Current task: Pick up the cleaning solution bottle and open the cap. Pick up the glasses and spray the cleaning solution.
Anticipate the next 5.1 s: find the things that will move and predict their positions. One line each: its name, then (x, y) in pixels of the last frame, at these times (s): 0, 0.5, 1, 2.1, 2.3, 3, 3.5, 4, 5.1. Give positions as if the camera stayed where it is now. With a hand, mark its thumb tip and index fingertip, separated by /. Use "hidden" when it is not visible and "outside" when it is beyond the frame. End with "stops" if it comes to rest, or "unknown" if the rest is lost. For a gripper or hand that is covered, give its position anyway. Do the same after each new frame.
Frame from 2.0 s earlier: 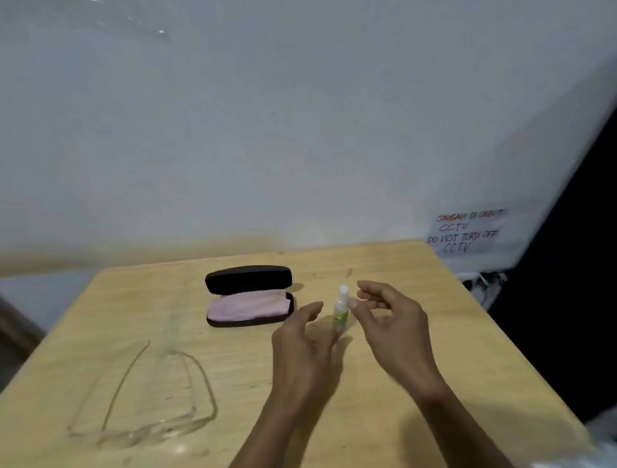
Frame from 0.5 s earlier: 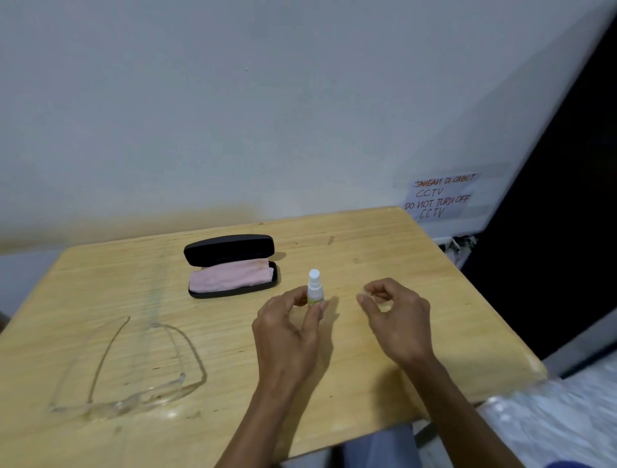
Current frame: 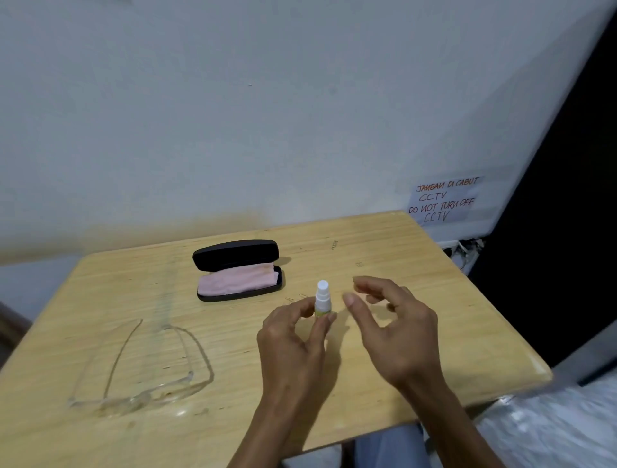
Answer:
small spray bottle with green label: (323, 304) (308, 333) (284, 359) (274, 355) (263, 350) (273, 321) (258, 322) (244, 401) (265, 345)
clear-framed glasses: (137, 389) (137, 389) (135, 390) (185, 354) (188, 349) (197, 332) (200, 333) (182, 308) (177, 312)
left hand: (330, 313)/(322, 300) (306, 362)/(287, 330) (137, 405)/(135, 393) (171, 357)/(172, 365) (177, 347)/(176, 357) (189, 324)/(183, 344) (193, 323)/(187, 347) (169, 298)/(158, 323) (156, 317)/(162, 319)
right hand: (348, 299)/(355, 282) (309, 320)/(314, 300) (293, 326)/(283, 309) (264, 331)/(247, 293) (251, 325)/(242, 284) (247, 317)/(236, 281) (227, 302)/(216, 276) (211, 391)/(188, 352) (238, 317)/(220, 314)

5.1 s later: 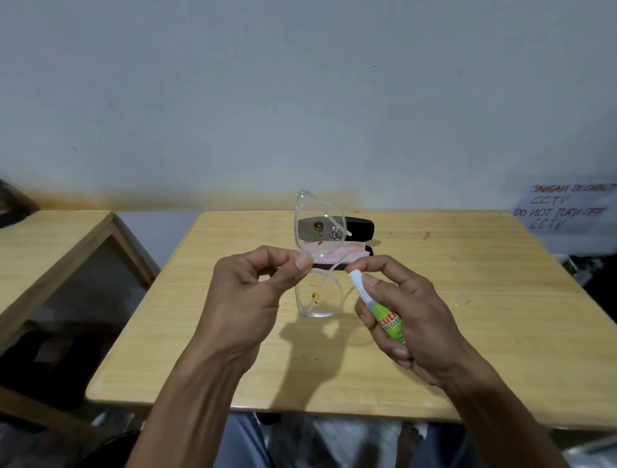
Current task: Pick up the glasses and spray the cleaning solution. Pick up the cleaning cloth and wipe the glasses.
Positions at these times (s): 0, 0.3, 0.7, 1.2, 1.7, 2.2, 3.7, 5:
small spray bottle with green label: (379, 309) (389, 300) (386, 302) (384, 278) (404, 285) (445, 264) (449, 258) (449, 258)
clear-framed glasses: (319, 261) (317, 262) (320, 265) (325, 278) (312, 273) (306, 275) (282, 271) (317, 292)
left hand: (312, 259)/(310, 263) (310, 262)/(309, 265) (320, 266)/(311, 271) (326, 277)/(314, 286) (306, 268)/(304, 280) (301, 269)/(298, 276) (279, 267)/(278, 276) (315, 282)/(311, 283)
right hand: (364, 277)/(349, 271) (379, 268)/(363, 258) (376, 271)/(360, 261) (379, 242)/(365, 237) (406, 255)/(403, 234) (446, 250)/(460, 236) (350, 251)/(354, 262) (359, 228)/(359, 244)

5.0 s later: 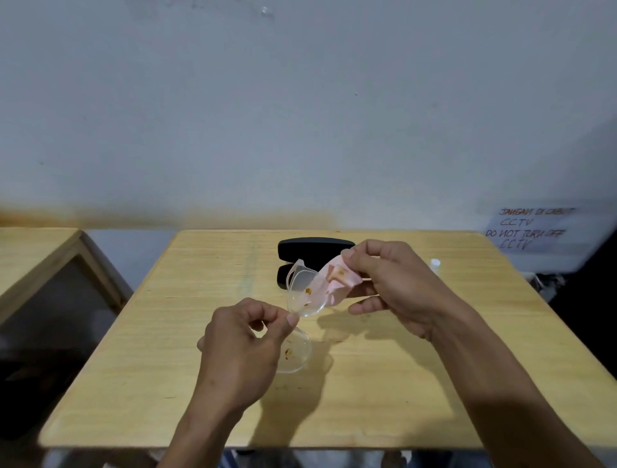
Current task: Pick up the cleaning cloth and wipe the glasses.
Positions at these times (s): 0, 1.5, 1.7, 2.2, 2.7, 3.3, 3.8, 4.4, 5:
clear-framed glasses: (301, 319) (310, 332) (310, 329) (315, 321) (312, 320) (313, 316) (315, 317) (321, 308) (323, 314)
pink cleaning cloth: (333, 281) (322, 300) (322, 298) (326, 290) (328, 288) (330, 287) (329, 288) (331, 272) (326, 278)
left hand: (298, 308)/(295, 311) (318, 310)/(314, 318) (318, 306)/(314, 311) (323, 302)/(317, 309) (320, 295)/(317, 299) (317, 293)/(319, 300) (321, 292)/(319, 302) (324, 291)/(319, 305) (326, 292)/(326, 285)
right hand: (342, 254)/(343, 269) (316, 296)/(323, 285) (317, 294)/(322, 282) (321, 288)/(327, 272) (321, 280)/(330, 272) (322, 285)/(328, 274) (321, 286)/(332, 278) (328, 262)/(340, 258) (318, 271)/(329, 267)

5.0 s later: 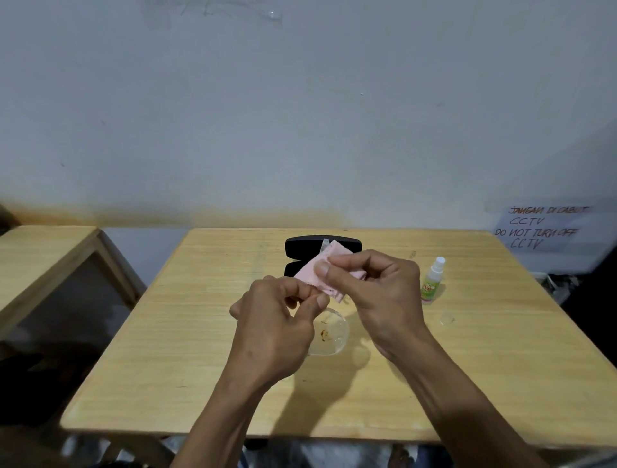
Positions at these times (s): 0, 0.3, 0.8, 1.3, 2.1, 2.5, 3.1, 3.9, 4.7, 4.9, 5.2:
clear-framed glasses: (327, 308) (328, 299) (328, 297) (326, 292) (329, 299) (335, 295) (335, 294) (327, 263) (325, 254) (332, 257) (334, 252)
pink cleaning cloth: (327, 270) (323, 261) (345, 267) (332, 256) (343, 272) (337, 255) (351, 254) (340, 299) (341, 295) (347, 293) (342, 292)
left hand: (330, 286)/(329, 279) (333, 282)/(330, 286) (333, 280)/(329, 283) (332, 274)/(327, 278) (335, 284)/(330, 280) (339, 278)/(334, 280) (335, 281)/(332, 282) (322, 258)/(322, 270) (321, 252)/(320, 264) (330, 254)/(328, 266) (328, 249)/(327, 262)
right hand: (322, 266)/(332, 262) (317, 261)/(327, 257) (344, 260)/(351, 257) (324, 268)/(334, 260) (344, 274)/(354, 266) (328, 266)/(341, 258) (351, 248)/(363, 243) (339, 297)/(346, 293) (343, 293)/(351, 285) (348, 285)/(357, 279) (331, 292)/(341, 285)

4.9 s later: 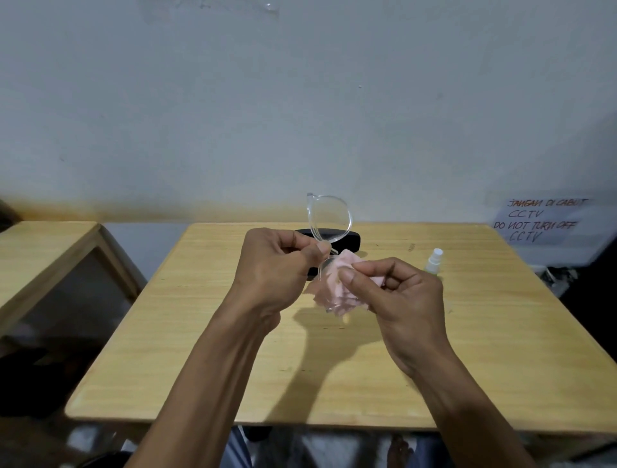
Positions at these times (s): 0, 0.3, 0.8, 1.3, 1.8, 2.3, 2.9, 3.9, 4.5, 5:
clear-framed glasses: (329, 247) (331, 242) (338, 242) (330, 243) (328, 238) (327, 242) (329, 244) (332, 240) (332, 237) (316, 236)
pink cleaning cloth: (343, 283) (338, 282) (348, 276) (341, 276) (348, 275) (341, 280) (346, 275) (346, 271) (357, 267) (349, 279)
left hand: (327, 245)/(325, 256) (325, 239)/(324, 252) (336, 241)/(338, 253) (329, 242)/(330, 254) (325, 236)/(323, 249) (325, 240)/(326, 252) (325, 243)/(326, 254) (323, 245)/(329, 256) (331, 236)/(331, 250) (311, 232)/(309, 247)
right hand: (345, 275)/(353, 269) (328, 282)/(337, 274) (338, 266)/(351, 262) (336, 266)/(345, 262) (343, 273)/(352, 267) (340, 276)/(342, 261) (339, 269)/(344, 260) (327, 267)/(339, 265) (351, 258)/(363, 255) (337, 285)/(352, 281)

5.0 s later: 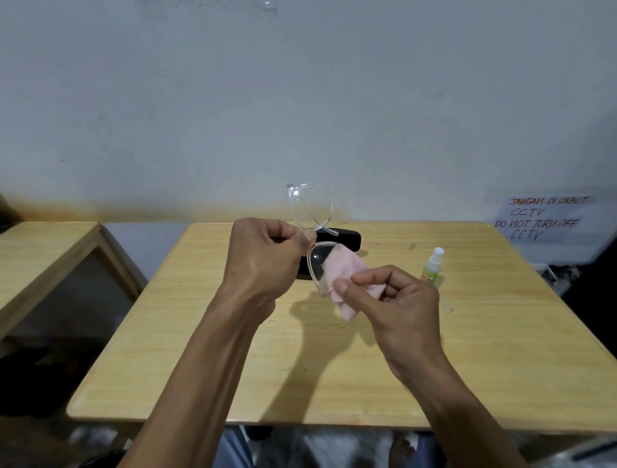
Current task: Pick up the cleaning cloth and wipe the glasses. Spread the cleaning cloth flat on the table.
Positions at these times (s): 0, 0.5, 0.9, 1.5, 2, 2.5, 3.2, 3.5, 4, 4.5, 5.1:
clear-framed glasses: (316, 235) (324, 248) (319, 249) (296, 265) (256, 311) (242, 328) (236, 325) stops
pink cleaning cloth: (350, 279) (351, 264) (344, 266) (364, 276) (381, 306) (371, 325) (353, 348) (360, 348) (360, 332) (365, 345) (368, 322)
left hand: (312, 231)/(310, 247) (319, 244)/(318, 261) (313, 248)/(314, 261) (287, 259)/(285, 273) (242, 308)/(243, 314) (250, 328)/(247, 325) (359, 342)/(348, 321) (347, 330)/(346, 337) (324, 321)/(319, 335) (365, 317)/(359, 304) (342, 309)/(330, 320)
right hand: (338, 285)/(353, 281) (333, 262)/(355, 260) (332, 268)/(350, 261) (363, 266)/(372, 248) (379, 296)/(384, 278) (371, 314)/(375, 298) (366, 325)/(354, 321) (372, 320)/(357, 323) (400, 301)/(388, 305) (376, 287)/(355, 312) (394, 275)/(391, 277)

